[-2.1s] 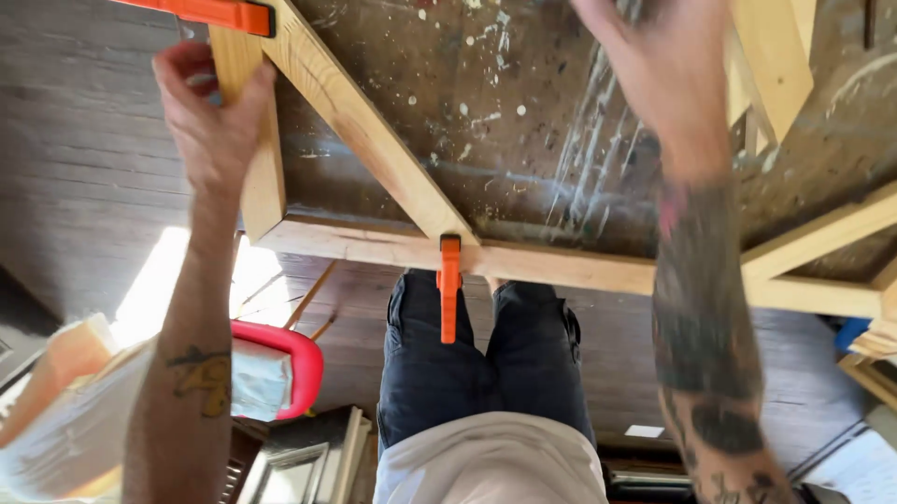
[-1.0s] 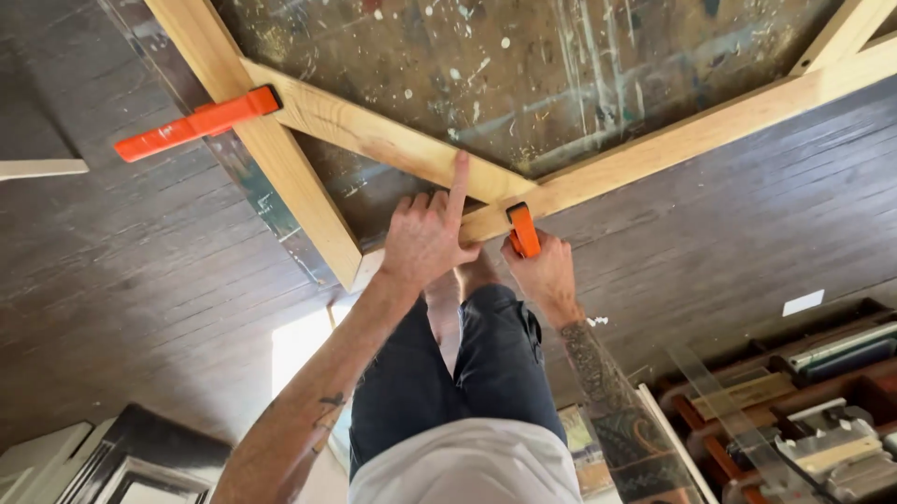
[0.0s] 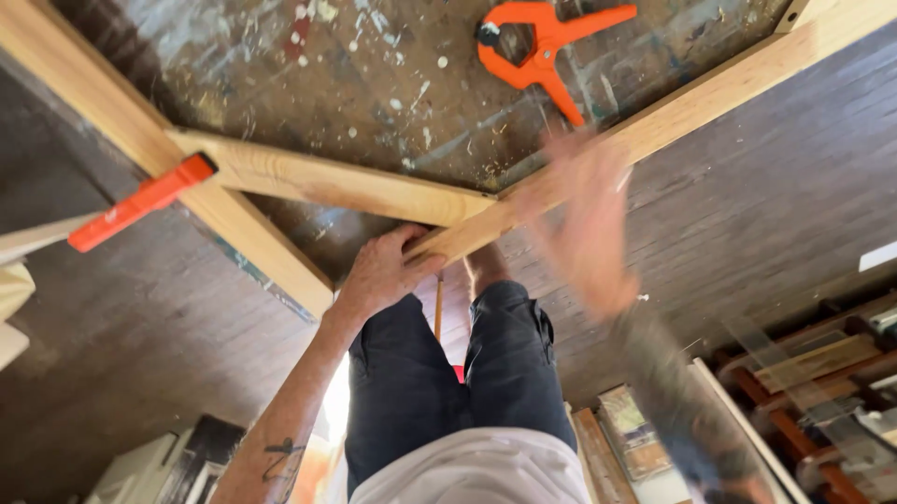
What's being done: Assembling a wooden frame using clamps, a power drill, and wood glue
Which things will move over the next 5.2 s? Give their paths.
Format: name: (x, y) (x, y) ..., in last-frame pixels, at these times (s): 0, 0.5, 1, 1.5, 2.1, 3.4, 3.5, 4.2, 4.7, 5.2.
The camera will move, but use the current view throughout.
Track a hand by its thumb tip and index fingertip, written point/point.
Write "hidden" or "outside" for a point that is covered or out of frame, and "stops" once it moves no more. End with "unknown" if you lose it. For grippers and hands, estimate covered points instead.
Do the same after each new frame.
orange spring clamp: (143, 203) (143, 203) (143, 203) (143, 203) (143, 203) (143, 203) (143, 203) (143, 203) (143, 203) (189, 172)
left hand: (442, 256)/(429, 234) (449, 253)/(436, 236) (446, 253)/(435, 233) (436, 256)/(437, 226) (440, 257)/(434, 227) (441, 268)/(432, 240) (441, 266)/(432, 239) (433, 256)/(432, 236) (410, 267)/(407, 230) (190, 213)/(155, 171)
right hand: (518, 172)/(557, 109) (449, 241)/(487, 196) (443, 245)/(480, 209) (428, 262)/(444, 220) (449, 243)/(489, 197) (507, 235)/(494, 262) (509, 235)/(492, 267) (515, 289)/(494, 267) (502, 303)/(499, 316) (376, 298)/(388, 285)

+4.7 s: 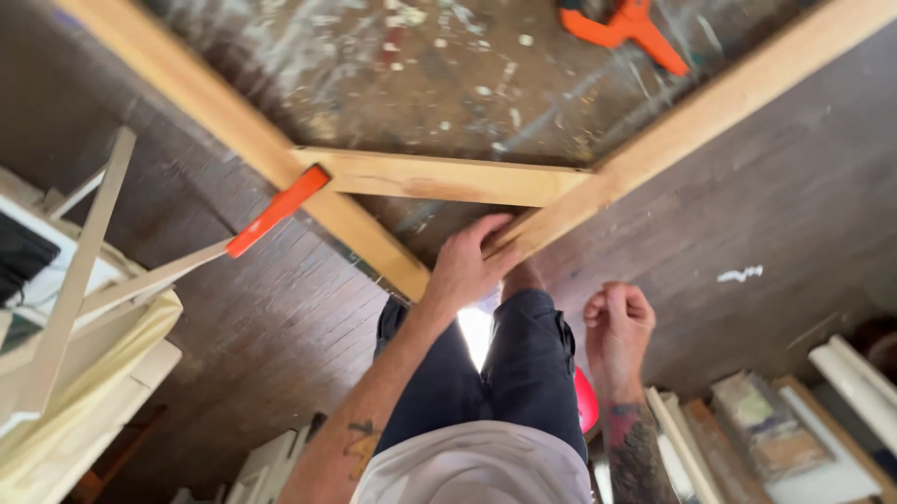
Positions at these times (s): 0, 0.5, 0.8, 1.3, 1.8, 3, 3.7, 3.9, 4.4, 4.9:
orange spring clamp: (628, 25) (628, 25) (628, 25) (628, 25) (628, 25) outside (84, 380) outside outside outside
orange spring clamp: (279, 210) (316, 193) (326, 190) (276, 229) (314, 331) (322, 396) (43, 381) outside outside outside
left hand: (517, 255)/(509, 221) (317, 229)/(288, 196) (315, 221)/(297, 203) (270, 260)/(270, 248) (328, 350)/(327, 333) (347, 404)/(333, 383) (81, 362)/(155, 329) outside/(61, 316) outside outside
right hand: (610, 285)/(609, 299) (483, 290)/(492, 277) (478, 287)/(489, 272) (483, 288)/(497, 271) (476, 277)/(477, 271) (593, 58)/outside (38, 416)/(59, 322) outside outside outside

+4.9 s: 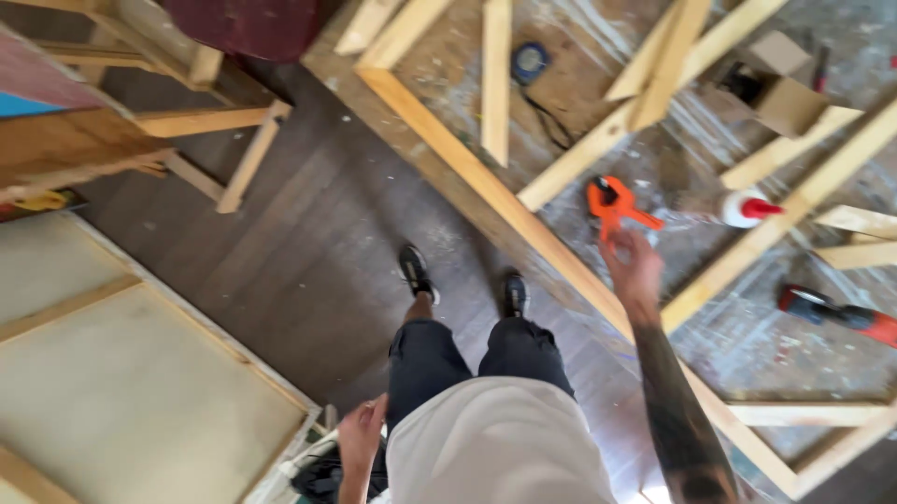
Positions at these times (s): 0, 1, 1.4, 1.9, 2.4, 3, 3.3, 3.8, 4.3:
mitered wooden brace: (496, 77) (496, 77) (496, 77) (496, 77) (496, 77) (485, 81) (473, 78) (467, 104) (316, 107)
white glue bottle with red nozzle: (718, 211) (718, 211) (718, 211) (718, 211) (718, 211) (718, 211) (718, 211) (711, 232) outside
stack of mitered wood pieces: (367, 25) outside outside outside outside stops
pair of mitered wood slats: (664, 59) (664, 59) (664, 59) (667, 40) (648, 6) (665, 6) stops
left hand: (387, 403)/(378, 421) outside outside outside (433, 63)/(445, 51) (471, 104)/(498, 96) (472, 104)/(501, 113) (468, 124)/(506, 109) (352, 104)/(364, 97)
right hand: (598, 250)/(614, 237) (508, 362)/(502, 366) (534, 182)/(560, 192) (641, 50)/(690, 25) (638, 2)/outside (636, 241)/(613, 231) (689, 240)/(669, 192) (751, 251)/(720, 209) (674, 337)/(696, 355)

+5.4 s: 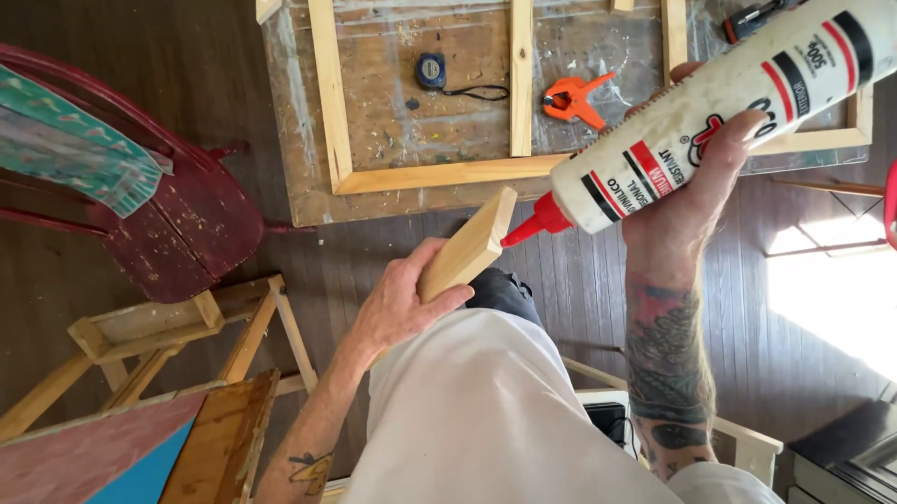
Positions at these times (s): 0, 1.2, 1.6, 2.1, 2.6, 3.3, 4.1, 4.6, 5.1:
mitered wooden brace: (446, 273) (441, 283) (445, 288) (396, 196) (439, 153) (450, 157) (404, 103) (431, 111) (436, 125)
white glue bottle with red nozzle: (715, 119) (690, 128) (690, 124) (669, 171) (625, 216) (632, 195) (682, 27) (671, 81) (659, 40)
left hand: (469, 294)/(459, 259) (461, 303)/(453, 274) (462, 316)/(453, 282) (392, 134)/(405, 137) (409, 79)/(423, 89) (422, 78)/(438, 90) (414, 6)/(410, 24) (454, 93)/(428, 70) (457, 110)/(450, 73)
right hand: (753, 129)/(703, 73) (724, 118)/(763, 60) (742, 98)/(786, 47) (803, 155)/(739, 61) (706, 240)/(630, 121) (708, 194)/(636, 118) (673, 37)/(670, 33) (641, 90)/(645, 91) (584, 39)/(571, 3)

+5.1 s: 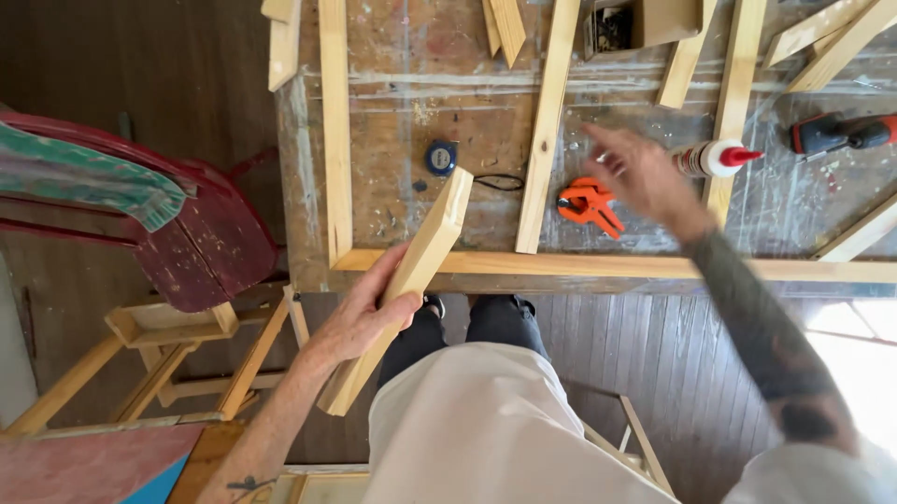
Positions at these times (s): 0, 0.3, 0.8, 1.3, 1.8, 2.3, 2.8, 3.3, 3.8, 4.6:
mitered wooden brace: (402, 290) (383, 336) (377, 399) (381, 419) (384, 409) (379, 404) (380, 407) (377, 401) (379, 402) (407, 244)
left hand: (416, 300)/(423, 242) (393, 357)/(412, 292) (384, 422)/(411, 347) (394, 456)/(417, 364) (395, 442)/(416, 359) (388, 437)/(410, 356) (392, 435)/(415, 348) (388, 434)/(411, 351) (388, 424)/(410, 347) (382, 185)/(410, 165)
right hand: (595, 179)/(587, 136) (498, 282)/(468, 225) (502, 380)/(463, 329) (518, 390)/(472, 337) (526, 359)/(476, 317) (535, 341)/(501, 289) (512, 399)/(466, 352) (516, 409)/(471, 346) (513, 390)/(460, 340) (471, 425)/(428, 381)

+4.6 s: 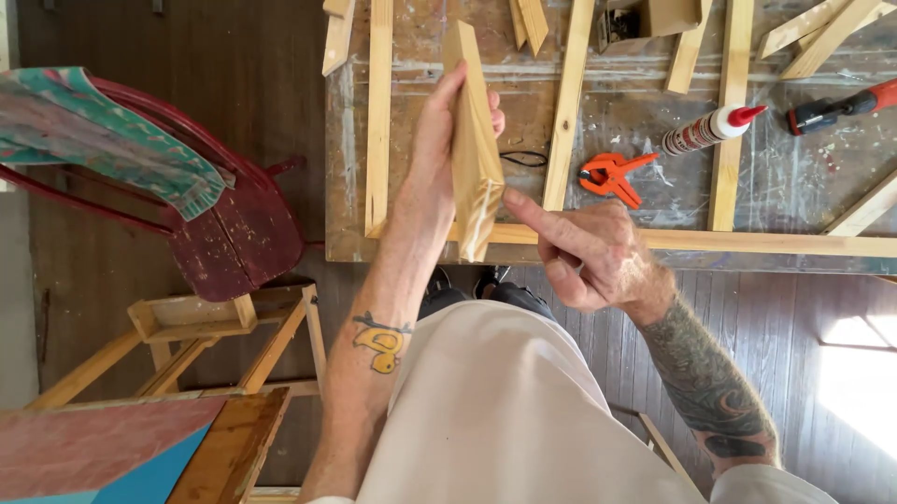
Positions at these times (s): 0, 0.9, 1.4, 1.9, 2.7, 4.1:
mitered wooden brace: (474, 137) (487, 102) (491, 105) (499, 118) (507, 124) (506, 112)
left hand: (463, 64)/(478, 67) outside (472, 30)/(486, 34) (487, 39)/(499, 46) (499, 43)/(514, 47) (496, 30)/(512, 37)
right hand: (552, 246)/(515, 196) (582, 228)/(521, 217) (569, 248)/(556, 183) (577, 243)/(528, 198) (588, 201)/(537, 164) (585, 267)/(513, 235)

